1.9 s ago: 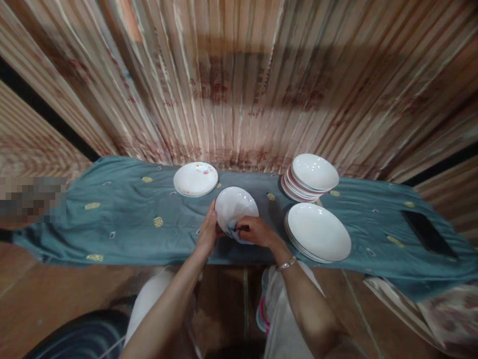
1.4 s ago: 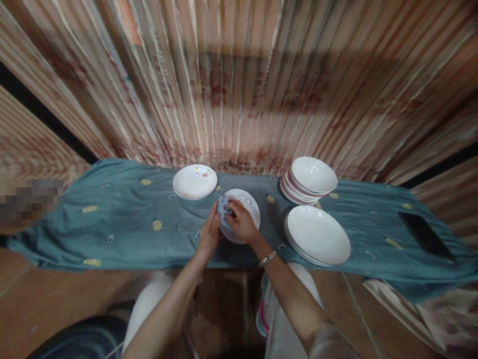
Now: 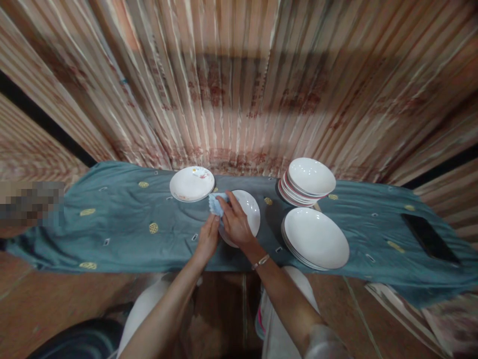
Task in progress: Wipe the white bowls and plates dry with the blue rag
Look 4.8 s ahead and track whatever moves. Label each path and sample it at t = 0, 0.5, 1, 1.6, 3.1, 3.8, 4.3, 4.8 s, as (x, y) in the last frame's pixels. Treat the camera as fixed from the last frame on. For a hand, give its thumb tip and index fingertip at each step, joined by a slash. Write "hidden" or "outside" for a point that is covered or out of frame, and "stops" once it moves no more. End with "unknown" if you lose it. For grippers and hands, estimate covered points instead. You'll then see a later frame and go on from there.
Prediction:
shallow white bowl: (240, 217) (238, 224) (231, 222) (213, 208) (217, 213) (216, 212) (225, 221) (230, 224)
blue rag: (217, 204) (234, 198) (245, 210) (234, 226) (240, 214) (234, 221) (220, 221) (212, 208)
left hand: (220, 215)/(223, 207) (222, 219)/(222, 206) (210, 219)/(208, 210) (192, 211)/(187, 202) (206, 219)/(209, 224) (205, 217)/(209, 224) (205, 218)/(205, 212) (209, 220)/(208, 211)
right hand: (224, 213)/(216, 199) (240, 198)/(236, 190) (249, 207)/(251, 209) (236, 217)/(236, 229) (245, 212)/(242, 218) (240, 217)/(241, 226) (230, 230)/(218, 220) (220, 223)/(209, 210)

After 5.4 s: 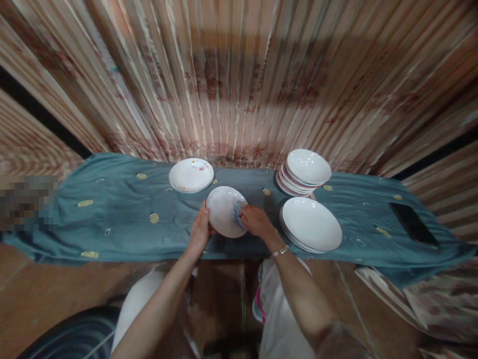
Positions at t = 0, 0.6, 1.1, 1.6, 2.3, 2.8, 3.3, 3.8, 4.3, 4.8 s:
shallow white bowl: (227, 211) (230, 211) (231, 212) (225, 209) (232, 208) (228, 204) (225, 204) (217, 204) stops
blue rag: (239, 212) (215, 226) (211, 215) (222, 227) (234, 221) (254, 193) (218, 192) (233, 196) (239, 203) (223, 189)
left hand: (210, 206)/(208, 200) (205, 208)/(214, 203) (203, 211)/(217, 211) (205, 207)/(208, 200) (224, 219)/(225, 217) (215, 207)/(213, 214) (207, 205)/(209, 207) (200, 203)/(204, 204) (194, 202)/(199, 201) (201, 206)/(203, 210)
right hand: (243, 214)/(239, 218) (209, 219)/(210, 213) (212, 226)/(212, 224) (231, 238)/(223, 230) (245, 224)/(235, 220) (262, 200)/(260, 184) (209, 217)/(203, 198) (233, 200)/(240, 180) (246, 194)/(244, 187) (208, 213)/(212, 190)

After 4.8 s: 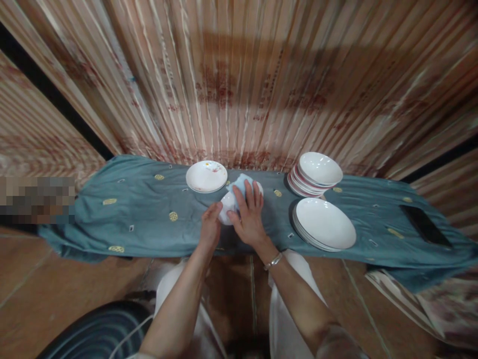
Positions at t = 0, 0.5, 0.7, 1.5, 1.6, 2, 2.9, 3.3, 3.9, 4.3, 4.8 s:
shallow white bowl: (239, 202) (240, 202) (234, 204) (238, 204) (238, 205) (237, 203) (241, 202) (240, 202) (246, 202) stops
blue rag: (243, 187) (237, 188) (246, 191) (254, 207) (253, 211) (250, 210) (253, 201) (246, 216) (232, 207) (237, 200) (247, 184)
left hand: (224, 203)/(223, 207) (224, 201)/(224, 203) (221, 201)/(223, 202) (218, 203)/(224, 196) (219, 202)/(224, 196) (218, 202)/(223, 196) (223, 201)/(228, 197) (220, 201)/(226, 197) (222, 200)/(229, 199) (228, 204)/(233, 202) (231, 202)/(235, 198)
right hand: (229, 210)/(233, 188) (229, 208)/(228, 189) (247, 198)/(248, 180) (257, 203)/(261, 192) (254, 208)/(260, 196) (238, 231)/(247, 210) (241, 219)/(250, 199) (237, 239)/(244, 215) (226, 236)/(227, 211) (230, 224)/(233, 200) (244, 198)/(241, 182)

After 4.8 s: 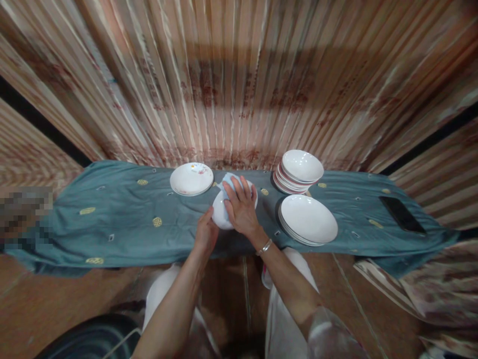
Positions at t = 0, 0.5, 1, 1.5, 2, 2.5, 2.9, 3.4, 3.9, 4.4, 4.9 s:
shallow white bowl: (234, 204) (232, 204) (228, 205) (225, 209) (226, 211) (230, 206) (234, 205) (233, 210) (231, 209) (226, 208) (222, 209)
blue rag: (230, 185) (248, 200) (244, 209) (242, 214) (237, 221) (218, 218) (220, 207) (230, 192) (249, 196) (244, 208) (240, 216)
left hand: (215, 205)/(219, 200) (212, 205)/(217, 201) (206, 206)/(212, 199) (207, 208)/(212, 202) (207, 209)/(215, 203) (203, 205)/(218, 209) (204, 205)/(219, 205) (218, 206)/(222, 206) (212, 205)/(215, 206) (205, 207)/(213, 200) (202, 205)/(210, 201)
right hand: (227, 200)/(223, 184) (253, 190)/(250, 181) (249, 201)/(251, 193) (241, 214)/(247, 203) (233, 240)/(236, 220) (224, 239)/(212, 227) (219, 229)/(213, 210) (229, 206)/(228, 188) (253, 197)/(251, 187) (247, 206)/(250, 197) (241, 218)/(246, 208)

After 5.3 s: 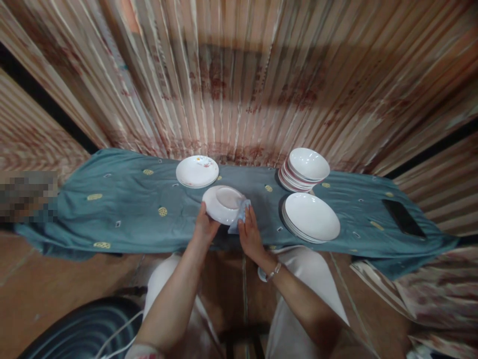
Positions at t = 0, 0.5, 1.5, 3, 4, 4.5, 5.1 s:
shallow white bowl: (224, 204) (226, 205) (230, 202) (229, 204) (238, 213) (223, 212) (227, 211)
blue rag: (239, 215) (227, 213) (230, 203) (241, 211) (247, 239) (259, 234) (241, 215)
left hand: (206, 199)/(212, 195) (206, 199)/(216, 195) (218, 200)/(225, 201) (227, 209)/(230, 207) (220, 217)/(214, 205) (210, 216)/(211, 216) (210, 210)/(206, 204)
right hand: (240, 221)/(245, 205) (229, 230)/(223, 213) (231, 206)/(229, 192) (242, 210)/(245, 201) (255, 220)/(246, 221) (263, 221)/(257, 228) (244, 217)/(239, 218)

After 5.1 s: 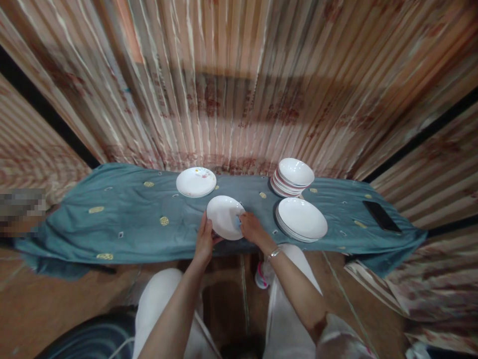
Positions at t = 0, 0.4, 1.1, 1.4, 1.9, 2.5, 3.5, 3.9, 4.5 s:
shallow white bowl: (226, 217) (227, 216) (229, 214) (231, 215) (230, 214) (231, 214) (233, 212) (235, 209) (250, 201)
blue rag: (239, 221) (225, 202) (225, 235) (237, 233) (236, 205) (222, 228) (229, 208) (228, 222) (289, 235)
left hand: (211, 217)/(206, 212) (213, 216)/(207, 210) (215, 214)/(209, 208) (217, 212)/(211, 206) (218, 212)/(210, 206) (215, 214)/(210, 206) (219, 211)/(212, 203) (220, 209)/(214, 201) (230, 203)/(230, 198)
right hand: (242, 223)/(237, 224) (227, 203)/(224, 199) (228, 237)/(222, 239) (239, 234)/(234, 233) (239, 210)/(234, 204) (226, 236)/(213, 228) (231, 211)/(227, 202) (231, 227)/(222, 223) (291, 213)/(282, 209)

